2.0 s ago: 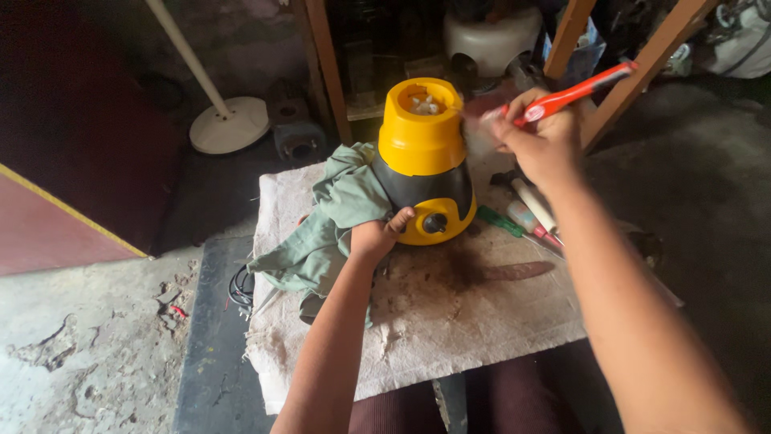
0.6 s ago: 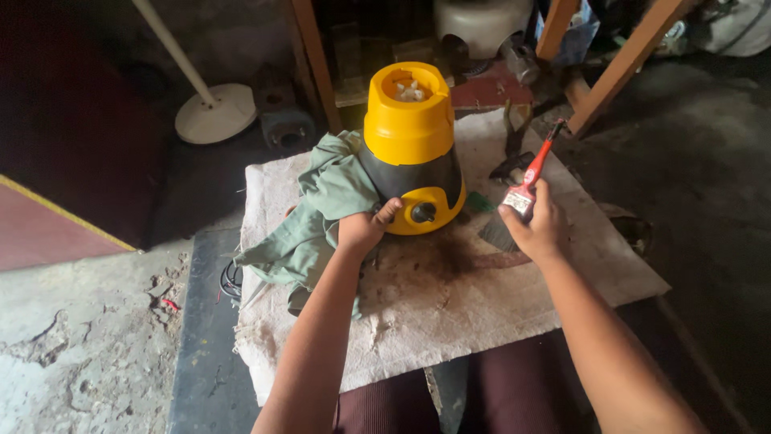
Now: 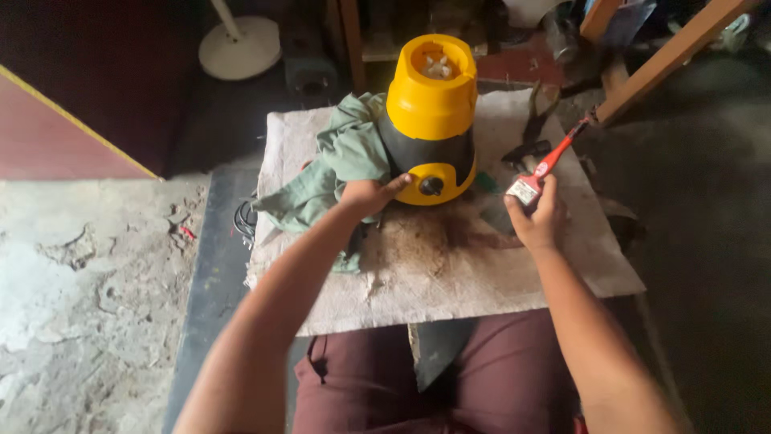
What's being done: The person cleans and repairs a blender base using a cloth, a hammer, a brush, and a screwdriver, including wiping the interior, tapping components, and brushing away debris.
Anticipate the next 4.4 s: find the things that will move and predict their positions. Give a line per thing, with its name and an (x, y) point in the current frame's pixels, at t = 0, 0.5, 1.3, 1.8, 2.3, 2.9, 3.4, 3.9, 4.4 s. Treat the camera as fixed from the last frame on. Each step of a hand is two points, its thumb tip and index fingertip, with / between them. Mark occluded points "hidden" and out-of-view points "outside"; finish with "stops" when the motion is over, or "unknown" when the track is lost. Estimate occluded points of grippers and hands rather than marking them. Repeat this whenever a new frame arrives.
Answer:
red-handled paintbrush: (534, 181) (534, 181) (547, 171) (567, 116) (594, 97) (552, 126) (552, 129) (547, 133) (539, 133)
yellow and black blender base: (431, 123) (430, 126) (432, 134) (429, 140) (430, 139) (434, 143) (434, 139) (436, 141) (431, 135)
left hand: (408, 180)/(387, 168) (473, 32)/(452, 7) (462, 45)/(448, 39) (460, 53)/(445, 43) (470, 63)/(440, 42) (472, 63)/(442, 51) (467, 51)/(445, 51) (468, 52)/(446, 48) (435, 68)/(430, 45)
right hand: (504, 203)/(532, 181) (509, 196)/(534, 180) (512, 179)/(538, 167) (512, 118)/(525, 97) (537, 108)/(539, 92) (508, 113)/(518, 101) (509, 129)/(514, 113) (502, 134)/(509, 117) (493, 135)/(499, 120)

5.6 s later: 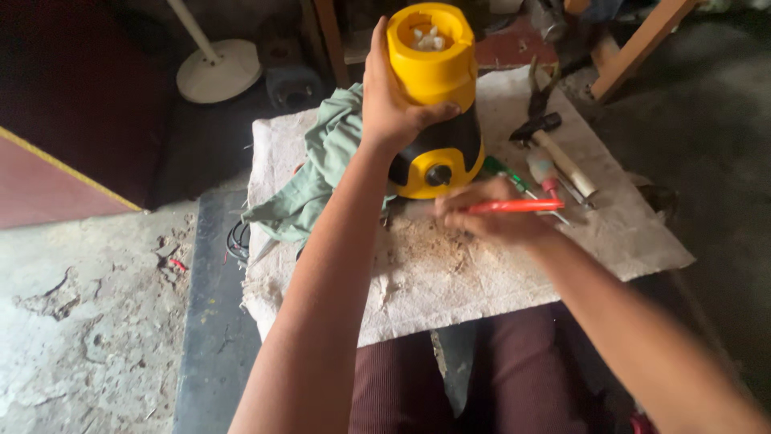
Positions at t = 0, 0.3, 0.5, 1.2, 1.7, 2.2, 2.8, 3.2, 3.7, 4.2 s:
red-handled paintbrush: (482, 209) (470, 188) (487, 185) (547, 173) (544, 176) (543, 179) (542, 180) (539, 182) (550, 177) (554, 152)
right hand: (451, 208)/(445, 201) (453, 169)/(447, 166) (455, 180)/(451, 183) (513, 165)/(517, 154) (514, 165)/(523, 153) (514, 163)/(526, 148) (517, 166)/(526, 152) (515, 170)/(525, 157) (526, 163)/(531, 147) (520, 152)/(519, 142)

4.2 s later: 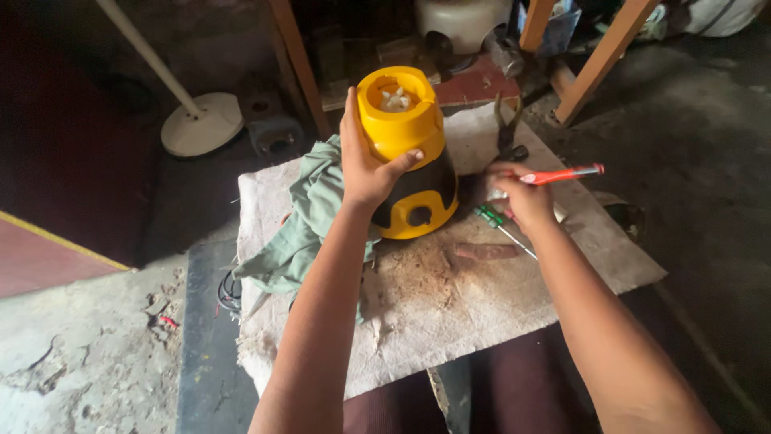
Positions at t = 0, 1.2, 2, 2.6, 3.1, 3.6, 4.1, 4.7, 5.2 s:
red-handled paintbrush: (528, 180) (515, 202) (504, 184) (466, 227) (452, 236) (458, 225) (468, 210) (480, 206) (495, 206)
right hand: (496, 182)/(493, 172) (489, 201)/(492, 185) (473, 172)/(476, 155) (434, 209)/(426, 207) (436, 222)/(418, 218) (444, 210)/(426, 206) (455, 200)/(447, 192) (464, 198)/(468, 181) (476, 194)/(476, 185)

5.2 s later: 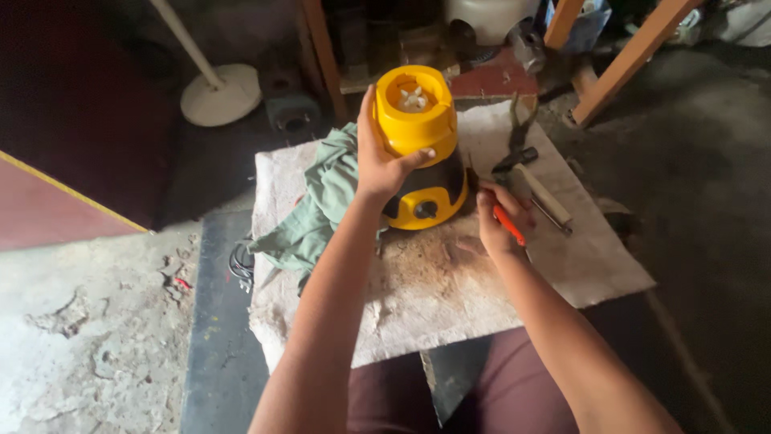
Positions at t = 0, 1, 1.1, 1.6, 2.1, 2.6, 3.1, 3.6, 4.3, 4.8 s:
red-handled paintbrush: (495, 209) (507, 215) (510, 213) (512, 213) (513, 213) (520, 209) stops
yellow and black blender base: (419, 148) (412, 154) (412, 159) (409, 156) (409, 157) stops
left hand: (429, 154)/(372, 90) (416, 175)/(382, 82) (414, 180)/(381, 84) (412, 172)/(379, 79) (413, 170)/(377, 78) (423, 171)/(381, 90) (422, 173)/(382, 97) (420, 170)/(378, 97) (420, 172)/(377, 99) (423, 197)/(361, 124)
right hand: (479, 196)/(479, 187) (494, 196)/(489, 191) (495, 196)/(491, 191) (491, 209)/(498, 192) (497, 208)/(498, 190) (501, 201)/(506, 187) (502, 205)/(505, 197) (504, 197)/(513, 186) stops

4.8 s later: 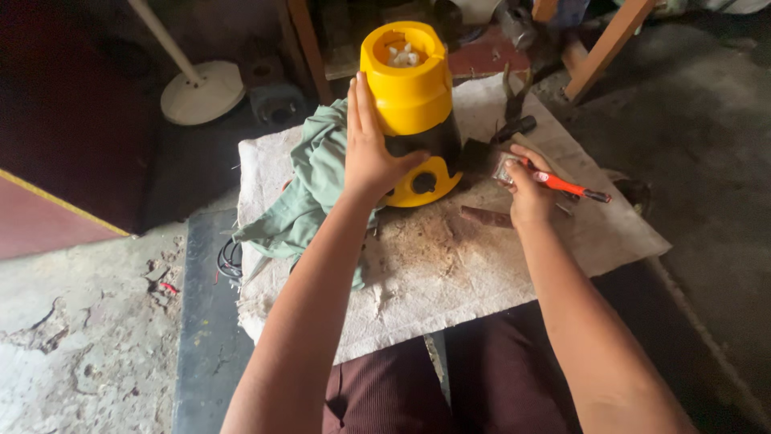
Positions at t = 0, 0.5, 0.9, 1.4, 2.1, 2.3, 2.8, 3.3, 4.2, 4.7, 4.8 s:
red-handled paintbrush: (531, 175) (531, 163) (534, 110) (533, 62) (524, 66) (518, 86) (509, 73) (502, 149) (496, 102) (511, 109) (505, 113)
left hand: (426, 156)/(356, 72) (414, 179)/(348, 121) (413, 179)/(349, 123) stops
right hand: (509, 163)/(513, 147) (510, 148)/(522, 135) (510, 89)/(516, 82) (507, 54)/(500, 47) (504, 56)/(503, 52) (507, 69)/(507, 67) (476, 75)/(476, 67) (482, 142)/(488, 139) (483, 107)/(491, 100) (500, 120)/(508, 117) (489, 117)/(498, 113)

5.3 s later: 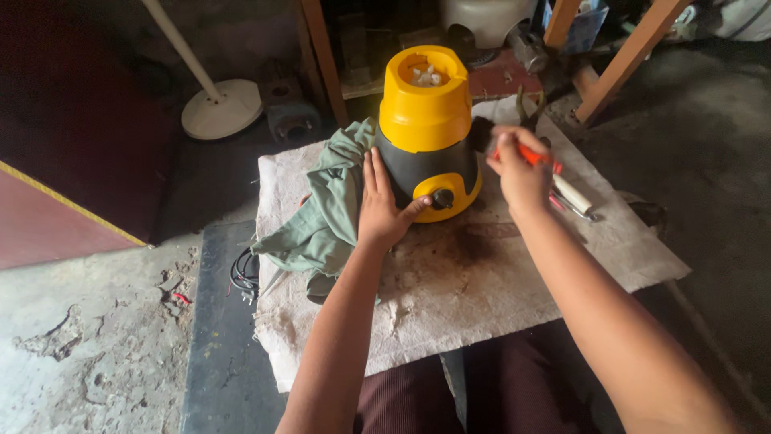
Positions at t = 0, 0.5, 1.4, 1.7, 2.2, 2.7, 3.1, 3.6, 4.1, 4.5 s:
red-handled paintbrush: (516, 147) (524, 164) (529, 178) (485, 185) (485, 189) (485, 188) (484, 191) stops
pale green cloth: (322, 209) (322, 209) (322, 209) (341, 224) (353, 178) (350, 193) (341, 212) (356, 200) (351, 205) (347, 199)
left hand: (433, 200)/(370, 149) (429, 205)/(372, 147) (421, 218)/(372, 146) (359, 204)/(326, 160) (384, 103)/(360, 95) (370, 119)/(370, 108) (368, 170)/(359, 153) (389, 141)/(383, 137) (365, 130)/(371, 139) (371, 135)/(369, 125)
right hand: (505, 131)/(495, 130) (523, 156)/(516, 150) (512, 171)/(527, 161) (497, 198)/(487, 174) (495, 188)/(483, 181) (495, 189)/(486, 181) (496, 191)/(486, 186) (491, 193)/(482, 189) stops

